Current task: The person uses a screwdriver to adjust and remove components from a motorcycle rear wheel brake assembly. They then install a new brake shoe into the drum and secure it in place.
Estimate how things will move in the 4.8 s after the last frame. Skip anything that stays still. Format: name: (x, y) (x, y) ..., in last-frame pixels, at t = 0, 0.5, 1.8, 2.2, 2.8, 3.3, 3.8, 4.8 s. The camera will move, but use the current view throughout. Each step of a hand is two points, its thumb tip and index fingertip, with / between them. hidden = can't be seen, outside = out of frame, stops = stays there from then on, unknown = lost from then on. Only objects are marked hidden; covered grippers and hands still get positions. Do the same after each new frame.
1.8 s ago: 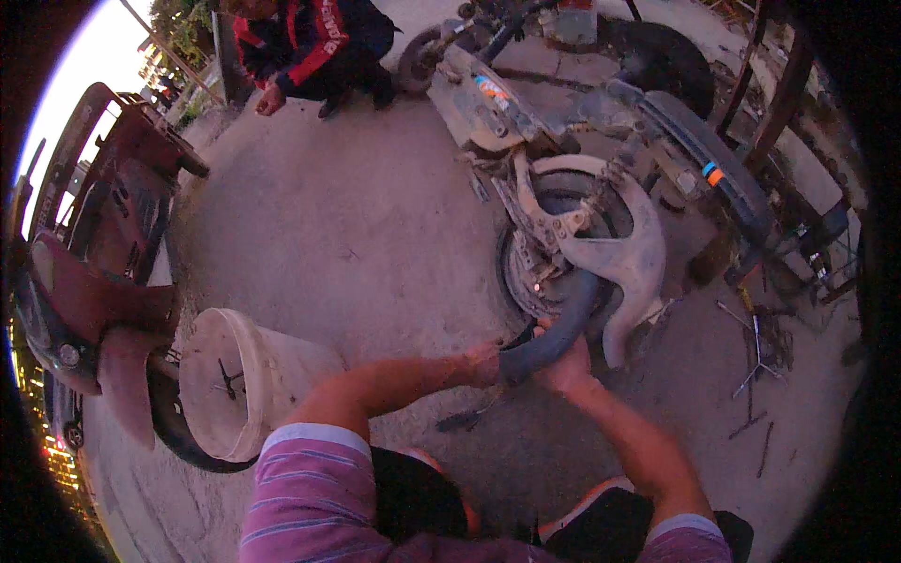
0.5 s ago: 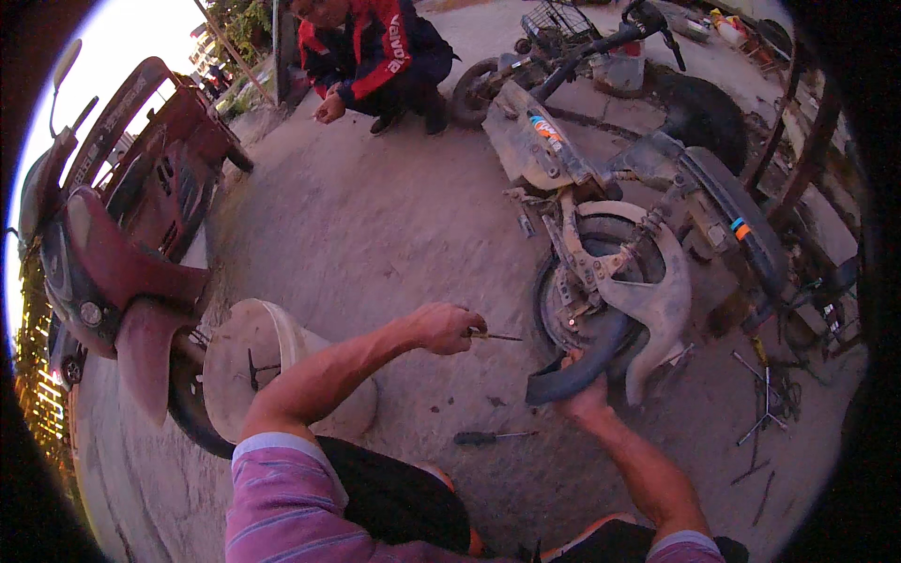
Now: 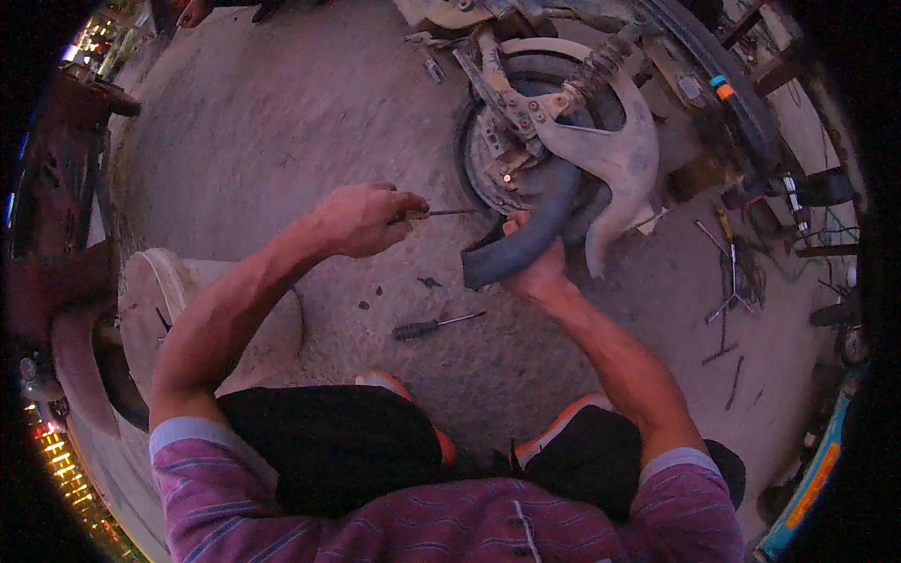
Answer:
yellow-handled screwdriver: (427, 214) (452, 203) (408, 262) (405, 307) stops
dusty black rubber tire: (532, 241) (537, 244) (525, 238) (527, 237) (549, 232) (546, 242) (559, 244) (570, 242)
left hand: (403, 228)/(421, 209) (425, 220)/(446, 205) (389, 272)/(402, 255) (421, 213)/(420, 203) (468, 103)/(474, 99) (478, 105)/(480, 94) (489, 107)/(491, 90) (467, 147)/(463, 141)
right hand: (504, 246)/(512, 230) (507, 248)/(513, 233) (493, 256)/(504, 238) (545, 214)/(532, 215) (574, 192)/(556, 192) (569, 197)/(553, 198) (558, 237)/(547, 234) (575, 229)/(576, 217)

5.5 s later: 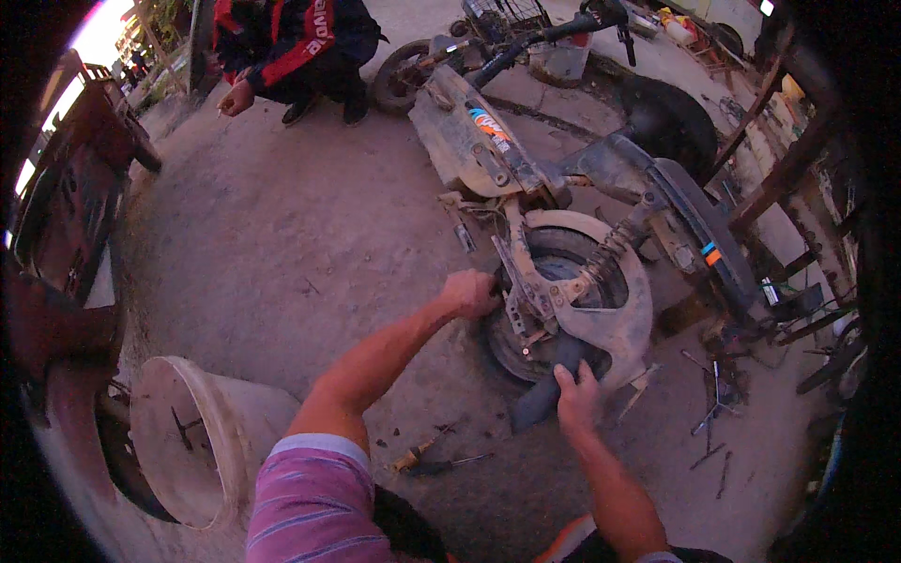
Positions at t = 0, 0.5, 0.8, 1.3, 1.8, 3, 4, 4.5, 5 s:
dusty black rubber tire: (553, 384) (547, 381) (548, 381) (548, 381) (519, 385) (553, 370) (539, 369) stops
left hand: (495, 301)/(489, 291) (486, 300)/(483, 285) (490, 305)/(489, 286) (490, 313)/(488, 303) (480, 317)/(478, 304) (492, 350)/(489, 339) (469, 323)/(479, 328) (476, 370)/(493, 345) (480, 350)/(489, 335)
right hand: (558, 367)/(563, 360) (547, 370)/(547, 363) (528, 415)/(537, 380) (536, 399)/(536, 382) (526, 414)/(530, 401) (534, 369)/(527, 360) (513, 393)/(511, 369) (499, 405)/(503, 371) (513, 411)/(524, 388)

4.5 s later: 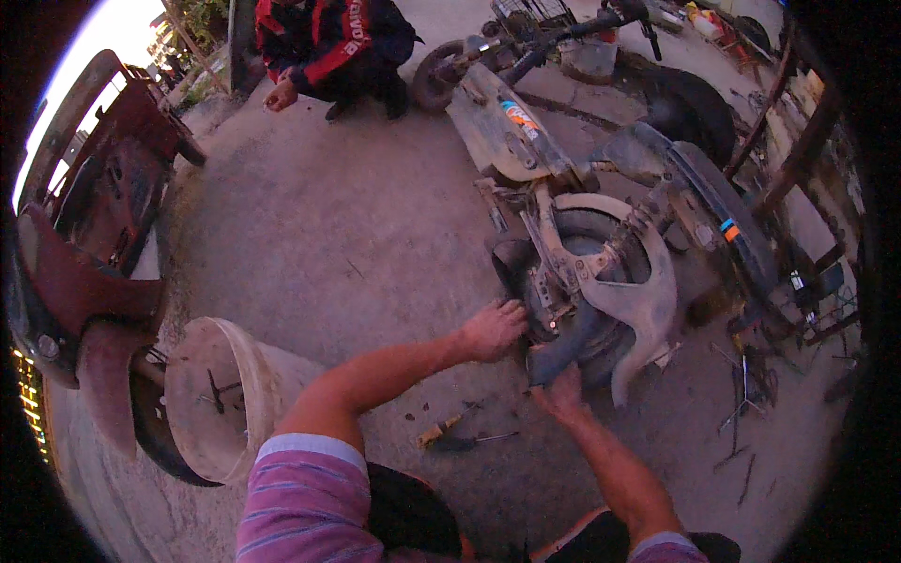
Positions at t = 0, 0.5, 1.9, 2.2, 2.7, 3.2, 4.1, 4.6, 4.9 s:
dusty black rubber tire: (566, 348) (569, 352) (586, 363) (587, 361) (574, 356) (581, 359) (578, 369) stops
left hand: (507, 348)/(524, 325) (512, 329)/(521, 316) (510, 347)/(510, 339) (516, 360)/(515, 357) (508, 369)/(517, 360) (508, 370)/(519, 350) (514, 371)/(536, 343) (520, 372)/(542, 341) (521, 371)/(542, 341)
right hand: (527, 383)/(532, 350) (540, 391)/(553, 368) (564, 390)/(559, 360) (565, 379)/(557, 359) (536, 373)/(541, 356) (533, 379)/(533, 373) (552, 375)/(544, 364) (563, 375)/(548, 363) (563, 368)/(548, 357)

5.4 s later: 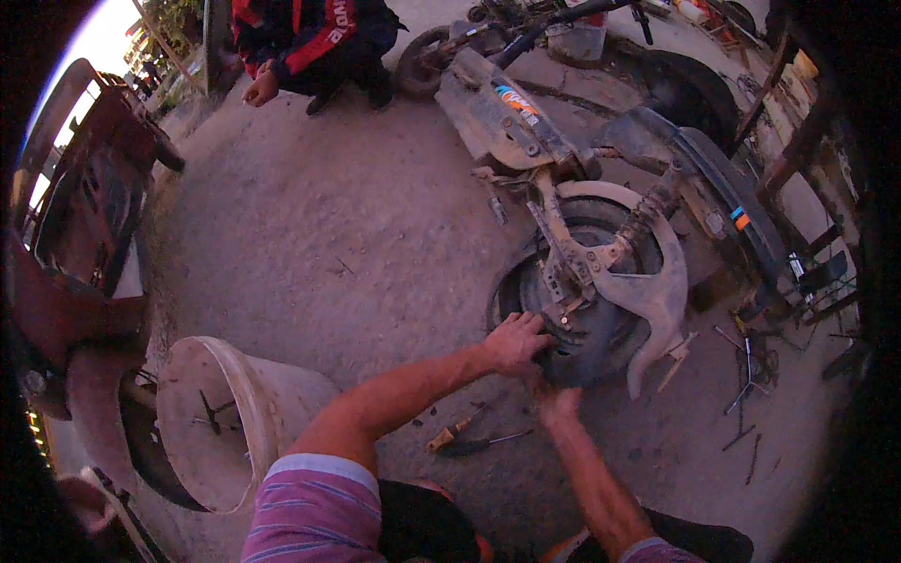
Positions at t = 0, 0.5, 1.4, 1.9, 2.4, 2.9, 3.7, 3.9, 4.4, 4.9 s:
yellow-handled screwdriver: (456, 429) (456, 429) (487, 374) (519, 342) (519, 338) (519, 341) (519, 346) (520, 343) (523, 332) (526, 321)
dusty black rubber tire: (581, 360) (576, 357) (597, 354) (607, 367) (608, 371) (605, 363) stops
left hand: (534, 373)/(551, 341) (489, 371)/(500, 355) (475, 383)/(487, 369) (494, 344)/(515, 338) (498, 339)/(518, 335) (531, 331)/(531, 331) (497, 356)/(510, 345) (502, 354)/(516, 341) (520, 333)/(528, 326) (536, 323)/(544, 317)
right hand: (569, 362)/(555, 351) (560, 368)/(548, 362) (560, 377)/(557, 366) (565, 378)/(560, 370) (566, 381)/(565, 369) (562, 382)/(562, 370) (561, 385)/(563, 375) (548, 388)/(560, 376) (553, 381)/(555, 370) (558, 382)/(560, 372)

